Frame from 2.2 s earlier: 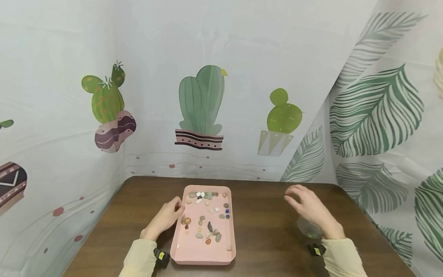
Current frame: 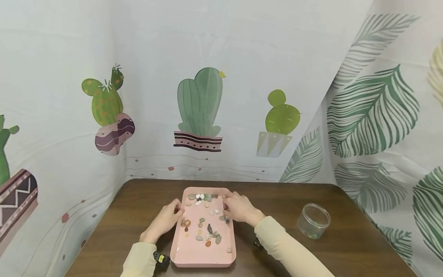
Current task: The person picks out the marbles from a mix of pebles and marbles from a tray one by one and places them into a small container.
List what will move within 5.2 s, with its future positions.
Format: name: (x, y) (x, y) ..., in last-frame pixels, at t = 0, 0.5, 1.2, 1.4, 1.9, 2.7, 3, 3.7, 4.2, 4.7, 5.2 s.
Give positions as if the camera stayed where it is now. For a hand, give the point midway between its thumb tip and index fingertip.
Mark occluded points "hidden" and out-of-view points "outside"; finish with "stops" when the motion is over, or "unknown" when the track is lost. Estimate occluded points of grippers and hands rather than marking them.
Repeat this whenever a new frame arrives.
right hand: (227, 212) (232, 212) (263, 205) (274, 202) (304, 204) (315, 214) (313, 214) (299, 199) (249, 207) (226, 220) (230, 226)

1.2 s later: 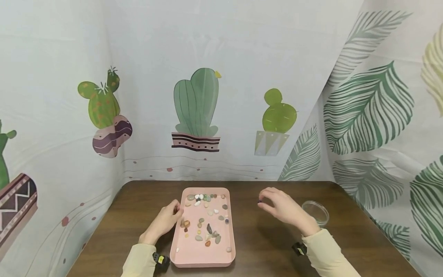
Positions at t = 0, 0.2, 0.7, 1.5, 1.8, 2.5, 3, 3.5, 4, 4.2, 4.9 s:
right hand: (261, 204) (272, 200) (302, 202) (313, 211) (311, 212) (297, 197) (248, 206) (225, 220) (229, 226) (230, 224) (231, 209)

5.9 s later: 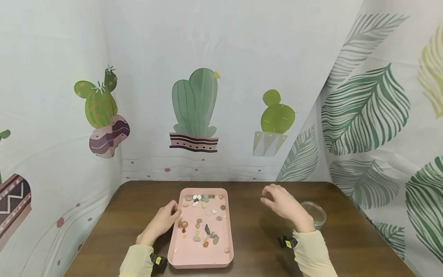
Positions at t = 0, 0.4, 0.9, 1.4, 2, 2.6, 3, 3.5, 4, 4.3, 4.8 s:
right hand: (264, 200) (286, 201) (309, 206) (311, 209) (312, 213) (310, 213) (312, 208) (275, 193) (233, 192) (220, 191) (213, 198)

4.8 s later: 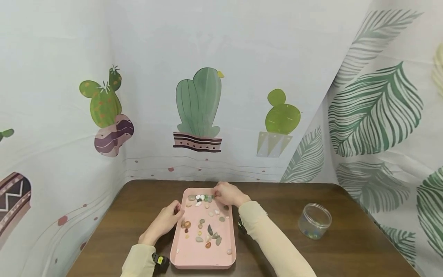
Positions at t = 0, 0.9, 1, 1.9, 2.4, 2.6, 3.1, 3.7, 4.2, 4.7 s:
right hand: (216, 198) (223, 199) (223, 199) (222, 196) (235, 199) (249, 201) (282, 203) (317, 203) (318, 214) (316, 216)

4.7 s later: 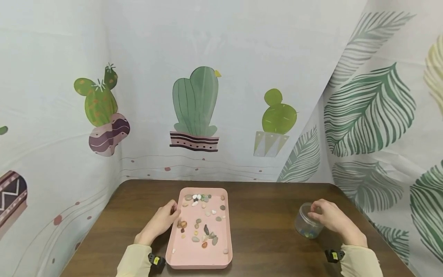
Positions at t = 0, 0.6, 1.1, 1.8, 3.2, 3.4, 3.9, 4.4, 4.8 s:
right hand: (312, 215) (311, 214) (296, 196) (235, 193) (214, 197) (218, 197) (222, 200) (221, 195) (225, 194)

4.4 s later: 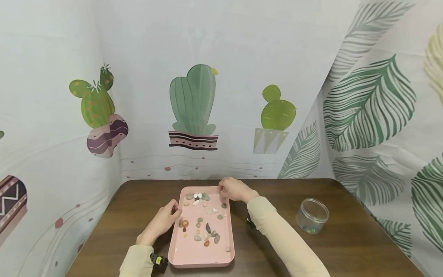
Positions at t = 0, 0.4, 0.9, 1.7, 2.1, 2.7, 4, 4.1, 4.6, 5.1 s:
right hand: (221, 194) (226, 193) (240, 197) (294, 197) (313, 206) (313, 210) (278, 194) (269, 192) (227, 193) (211, 192)

